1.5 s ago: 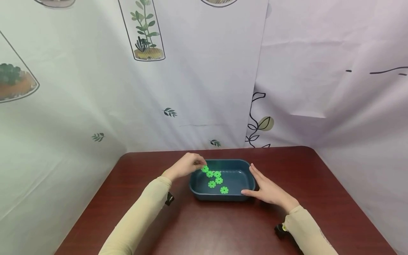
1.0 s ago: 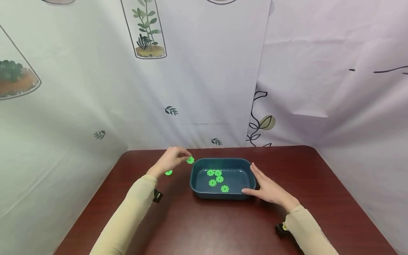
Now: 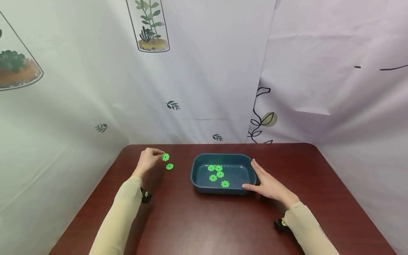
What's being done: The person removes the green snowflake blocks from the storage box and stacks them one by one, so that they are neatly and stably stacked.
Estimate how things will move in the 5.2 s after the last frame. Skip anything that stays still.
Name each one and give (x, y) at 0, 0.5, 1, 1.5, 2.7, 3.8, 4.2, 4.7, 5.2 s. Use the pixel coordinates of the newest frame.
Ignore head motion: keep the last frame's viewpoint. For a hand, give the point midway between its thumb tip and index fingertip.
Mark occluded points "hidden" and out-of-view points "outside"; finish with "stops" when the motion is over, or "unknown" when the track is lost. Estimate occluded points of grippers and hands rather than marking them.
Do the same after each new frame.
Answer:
green snowflake block: (166, 157) (169, 164) stops
left hand: (159, 155) (161, 162) (161, 164) (162, 165) (167, 169) (202, 166) (214, 177) (221, 186) (225, 188)

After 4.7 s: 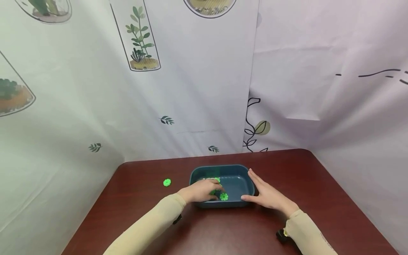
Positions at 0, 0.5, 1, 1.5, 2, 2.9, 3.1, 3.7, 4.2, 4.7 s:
green snowflake block: (224, 197) (224, 196) (224, 197) (224, 196) (223, 196) (202, 178) (192, 177) (163, 177) (160, 178) (163, 179)
left hand: (219, 199) (224, 201) (224, 201) (224, 200) (223, 198) (199, 179) (188, 177) (156, 177) (152, 178) (156, 179)

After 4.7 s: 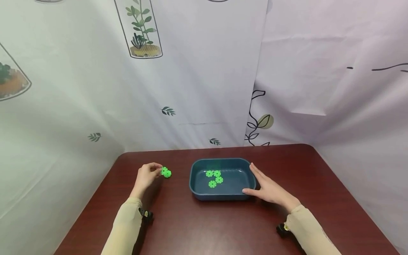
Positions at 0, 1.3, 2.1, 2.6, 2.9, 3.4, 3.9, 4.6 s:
left hand: (156, 170) (160, 173) (165, 176) (167, 173) (173, 168) (189, 165) (201, 172) (212, 179)

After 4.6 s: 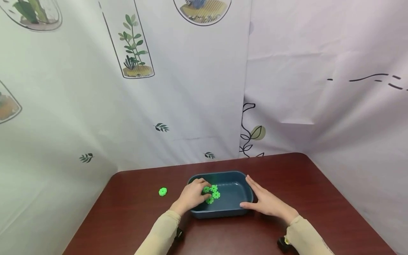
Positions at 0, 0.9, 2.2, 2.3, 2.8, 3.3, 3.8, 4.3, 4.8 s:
green snowflake block: (210, 200) (208, 197) (204, 202) (206, 200) (213, 194) (215, 194) (215, 191) (200, 174) (175, 171)
left hand: (209, 194) (208, 201) (202, 205) (203, 204) (211, 198) (212, 197) (211, 191) (195, 174) (169, 171)

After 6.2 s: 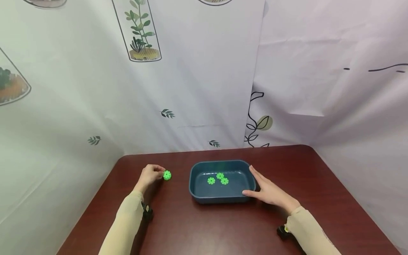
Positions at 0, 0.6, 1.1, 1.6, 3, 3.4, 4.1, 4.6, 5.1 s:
left hand: (160, 174) (160, 174) (165, 177) (165, 178) (203, 169) (211, 178) (212, 182) stops

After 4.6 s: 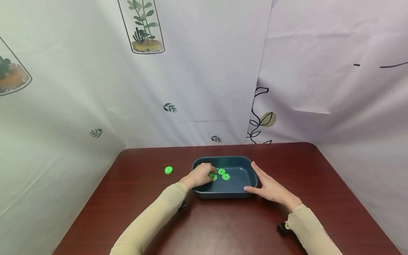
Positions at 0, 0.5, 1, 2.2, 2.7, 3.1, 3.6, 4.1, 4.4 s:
green snowflake block: (214, 176) (215, 179) (216, 174) (175, 156) (167, 161) (167, 166) (168, 168) stops
left hand: (213, 178) (214, 180) (213, 173) (170, 156) (161, 160) (160, 164) stops

